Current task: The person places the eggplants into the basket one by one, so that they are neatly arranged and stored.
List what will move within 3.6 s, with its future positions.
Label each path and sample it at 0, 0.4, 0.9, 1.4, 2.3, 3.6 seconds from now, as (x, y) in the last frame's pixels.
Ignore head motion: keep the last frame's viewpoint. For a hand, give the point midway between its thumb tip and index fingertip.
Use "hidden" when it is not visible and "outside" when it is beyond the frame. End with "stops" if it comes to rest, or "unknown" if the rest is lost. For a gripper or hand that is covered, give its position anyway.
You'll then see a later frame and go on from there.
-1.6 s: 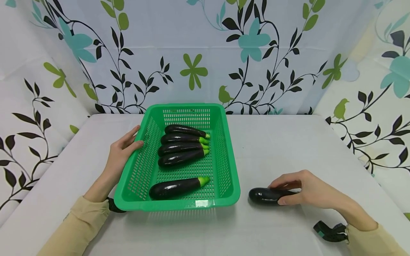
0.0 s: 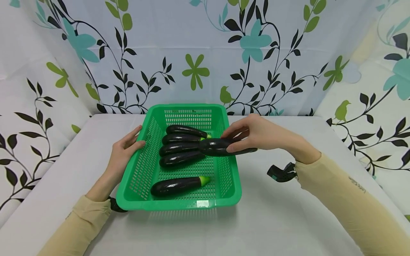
dark purple eggplant with green stem: (226, 147) (199, 146) (178, 151) (174, 158) (178, 173) (181, 177)
right hand: (222, 146) (194, 142) (171, 147) (165, 154) (169, 171) (170, 170)

